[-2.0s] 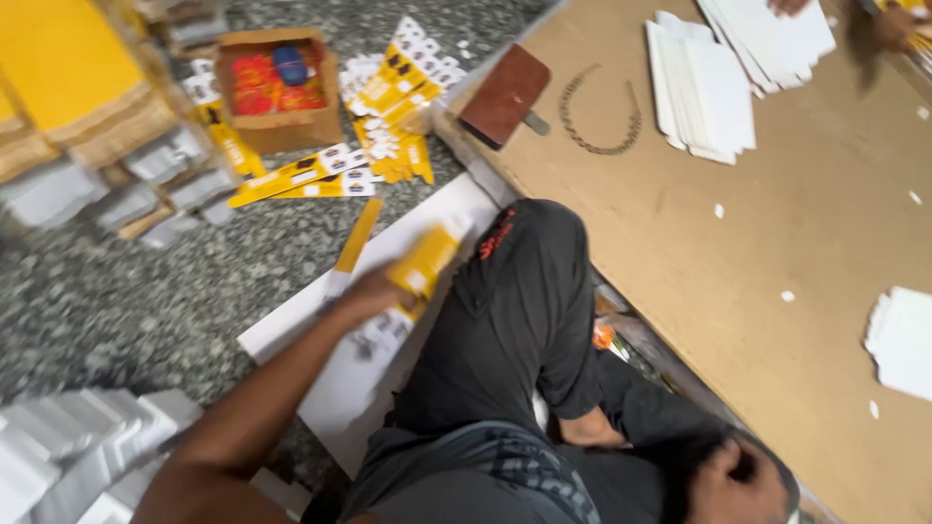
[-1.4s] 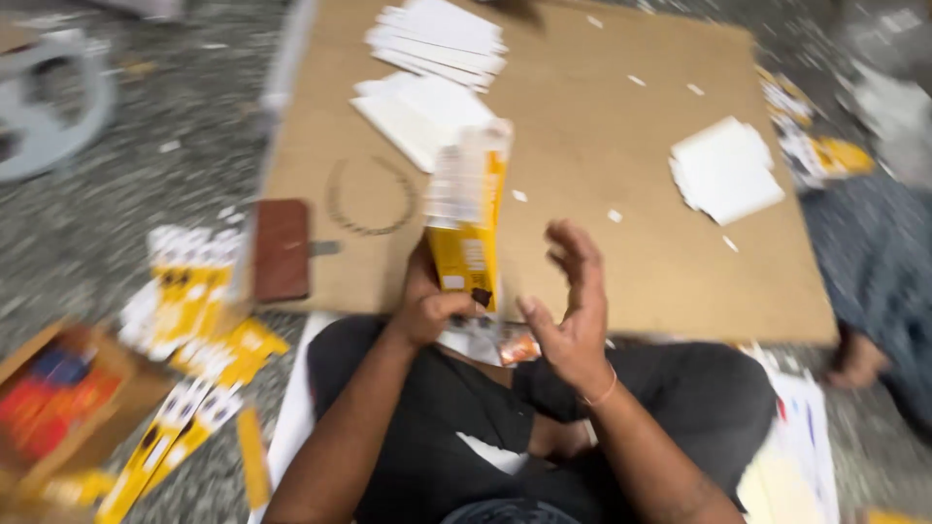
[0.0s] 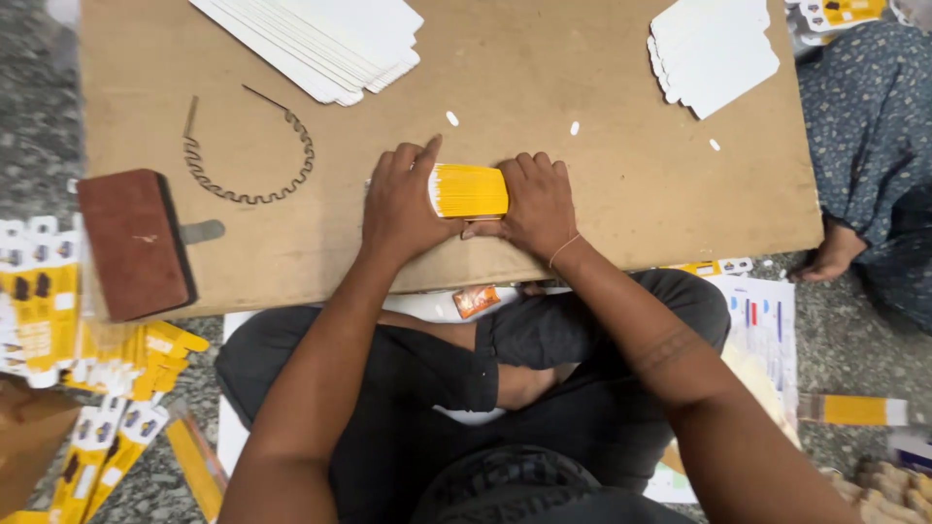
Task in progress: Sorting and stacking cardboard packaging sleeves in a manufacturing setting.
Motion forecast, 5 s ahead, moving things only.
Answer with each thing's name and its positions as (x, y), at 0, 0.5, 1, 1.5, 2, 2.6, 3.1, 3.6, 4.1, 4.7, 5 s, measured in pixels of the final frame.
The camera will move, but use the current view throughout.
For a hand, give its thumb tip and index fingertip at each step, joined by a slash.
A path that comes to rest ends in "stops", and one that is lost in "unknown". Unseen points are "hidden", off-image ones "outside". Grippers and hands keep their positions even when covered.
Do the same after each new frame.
large stack of yellow and white cardboard sleeves: (459, 191) (456, 219) (489, 257) (464, 240) (465, 189) (471, 204) (468, 188) (481, 194) (465, 200) (488, 193) (486, 188)
left hand: (463, 225)/(436, 136) (366, 169)/(379, 154) (441, 198)/(451, 203) (424, 148)/(407, 167) (445, 212)/(403, 116) (453, 244)/(427, 141) (449, 241)/(433, 140) (459, 241)/(448, 146) (455, 238)/(431, 138) (466, 239)/(454, 143) (460, 243)/(450, 140)
right hand: (462, 236)/(495, 156) (484, 272)/(525, 222) (524, 312)/(556, 273) (449, 307)/(510, 242) (505, 233)/(516, 162) (500, 253)/(537, 164) (484, 211)/(528, 131) (566, 172)/(593, 130) (562, 184)/(521, 152) (596, 168)/(547, 144) (575, 185)/(566, 172)

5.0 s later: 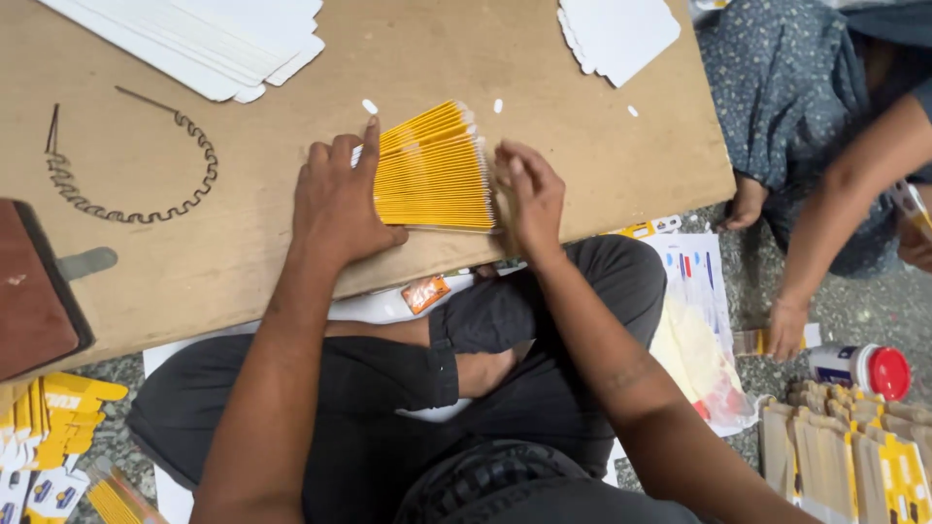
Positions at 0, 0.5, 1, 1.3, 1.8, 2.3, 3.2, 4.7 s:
large stack of yellow and white cardboard sleeves: (418, 172) (416, 167) (416, 171) (412, 179) (420, 176) (419, 176) (426, 175) (446, 169)
left hand: (396, 235)/(371, 120) (396, 242)/(382, 122) (398, 237)/(405, 146) (397, 239)/(401, 139) (400, 240)/(400, 140) (397, 237)/(385, 136) (395, 240)/(378, 133) (404, 215)/(396, 141)
right hand: (514, 162)/(503, 148) (454, 232)/(442, 212) (456, 168)/(464, 135) (464, 175)/(474, 164) (472, 165)/(487, 123) (454, 140)/(478, 94) (490, 229)/(499, 185) (521, 215)/(528, 153)

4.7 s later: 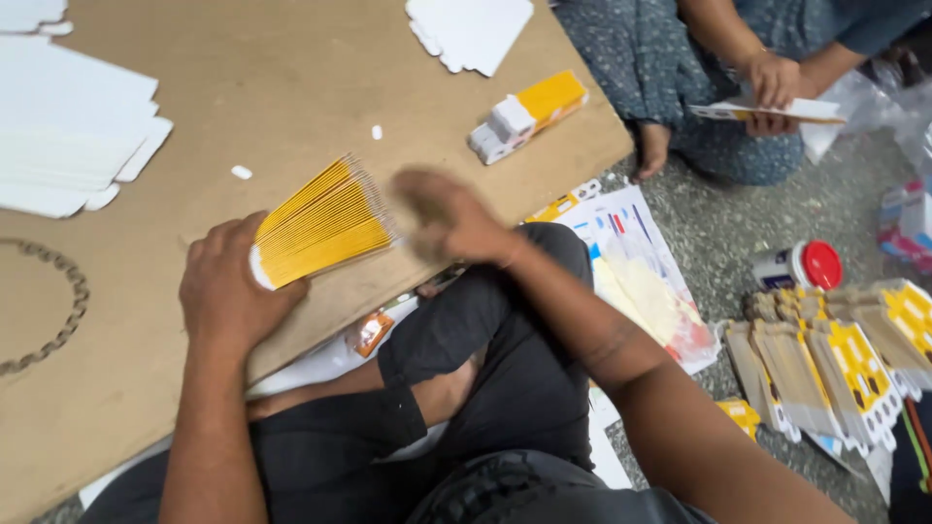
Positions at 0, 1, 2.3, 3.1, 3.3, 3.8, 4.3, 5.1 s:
large stack of yellow and white cardboard sleeves: (313, 229) (266, 230) (358, 208) (335, 206) stops
small stack of yellow and white cardboard sleeves: (530, 115) (530, 115) (542, 127) (511, 162) (369, 281) (265, 282) (274, 283) (305, 234)
single yellow and white cardboard sleeve: hidden hidden (458, 116) (458, 116) (458, 116) (432, 117) (424, 185) (422, 179)
left hand: (301, 281)/(264, 215) (285, 258)/(201, 224) (316, 236)/(237, 194) (341, 249)/(305, 219) (390, 286)/(389, 263) (186, 275)/(228, 234) (197, 279)/(234, 244) (325, 263)/(279, 236)
right hand: (418, 239)/(401, 180) (307, 272)/(336, 225) (556, 137)/(548, 87) (502, 206)/(538, 172) (383, 316)/(379, 246) (423, 137)/(437, 129) (452, 182)/(450, 171) (338, 299)/(327, 230)

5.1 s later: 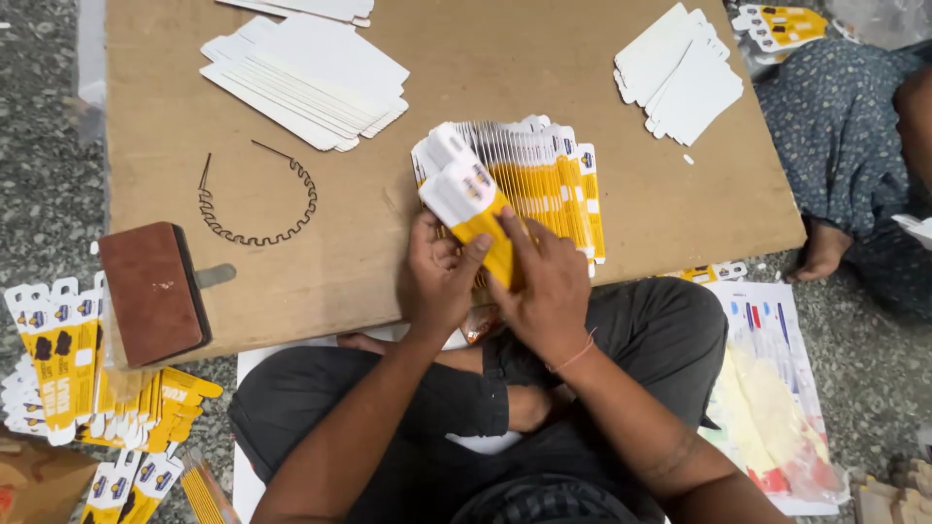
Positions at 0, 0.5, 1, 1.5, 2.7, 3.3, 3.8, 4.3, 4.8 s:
small stack of yellow and white cardboard sleeves: (473, 211) (506, 255) (545, 236) (546, 237) (634, 261) (443, 179) (510, 204) (446, 267) (426, 228)
left hand: (484, 238)/(453, 206) (484, 244)/(490, 207) (513, 261)/(503, 255) (505, 271)/(499, 263) (475, 346)/(481, 347) (472, 249)/(412, 196) (505, 308)/(476, 221) (432, 248)/(440, 215) (457, 235)/(427, 195)
right hand: (486, 271)/(508, 209) (504, 255)/(508, 225) (518, 255)/(557, 245) (524, 253)/(564, 244) (694, 240)/(672, 217) (473, 238)/(509, 183) (502, 230)/(509, 183) (457, 269)/(434, 253) (430, 281)/(456, 243)

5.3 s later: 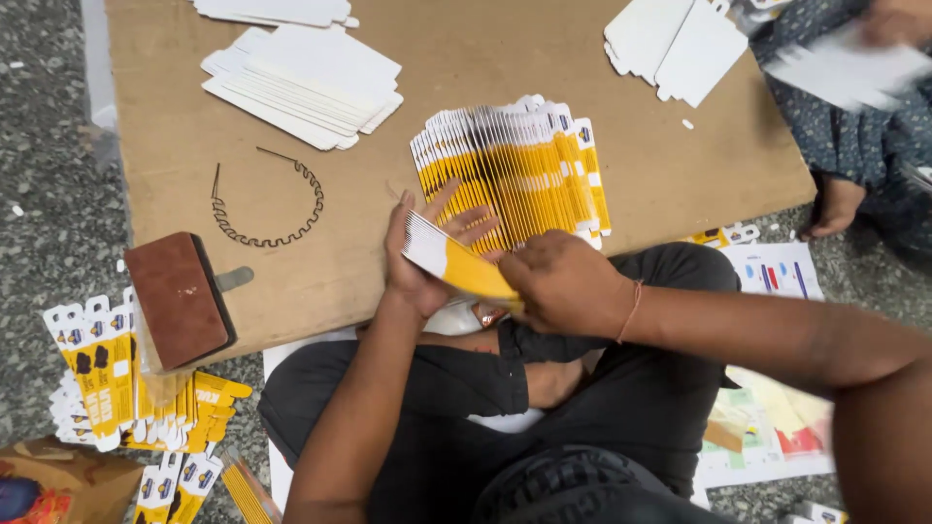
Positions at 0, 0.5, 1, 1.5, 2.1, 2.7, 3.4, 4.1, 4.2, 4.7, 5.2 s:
large stack of yellow and white cardboard sleeves: (505, 175) (505, 175) (505, 175) (505, 175) (505, 175) (489, 193) (498, 193) (514, 193) (520, 186) (512, 198) (499, 219)
small stack of yellow and white cardboard sleeves: (456, 265) (443, 286) (319, 255) (413, 258) (637, 114) (618, 134) (575, 147) (564, 156) (569, 142) hidden hidden
single yellow and white cardboard sleeve: (594, 175) (594, 175) (594, 175) (594, 175) (594, 175) (599, 151) hidden hidden hidden hidden hidden
left hand: (403, 195)/(461, 182) (388, 207)/(424, 252) (202, 226)/(196, 202) (314, 217)/(363, 233) (472, 217)/(454, 202) (614, 210)/(599, 161) (524, 199)/(500, 161) (514, 186)/(484, 172) (520, 170)/(501, 168) (481, 237)/(428, 150) (500, 276)/(472, 172)
right hand: (518, 311)/(515, 273) (493, 338)/(499, 305) (396, 399)/(438, 287) (469, 320)/(478, 237) (642, 185)/(659, 148) (603, 180)/(639, 153) (561, 198)/(608, 146) (537, 212)/(586, 149) (526, 227)/(594, 141) (542, 245)/(517, 159) (497, 269)/(520, 142)

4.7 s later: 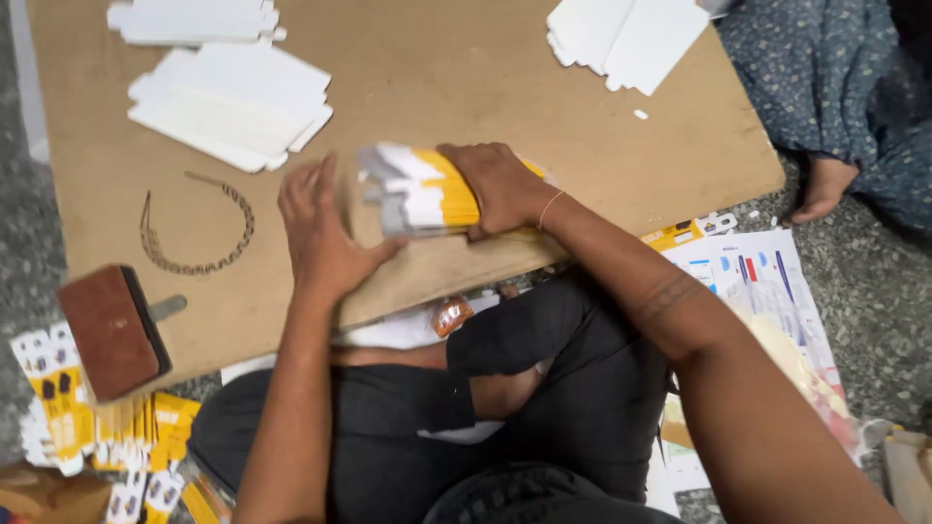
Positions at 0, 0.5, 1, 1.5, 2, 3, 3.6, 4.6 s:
large stack of yellow and white cardboard sleeves: (444, 189) (418, 215) (451, 208) (437, 204) (438, 203) (439, 196) (422, 215) (405, 201)
left hand: (402, 237)/(328, 154) (427, 274)/(388, 169) (430, 274)/(385, 171) (431, 255)/(379, 167) (433, 266)/(386, 174) (432, 256)/(389, 171) (418, 253)/(394, 182) (436, 219)/(338, 169)
right hand: (469, 239)/(438, 150) (410, 271)/(409, 140) (533, 152)/(546, 114) (479, 167)/(466, 138) (437, 130)/(471, 41) (486, 108)/(496, 64) (455, 259)/(440, 188) (446, 223)/(444, 193)

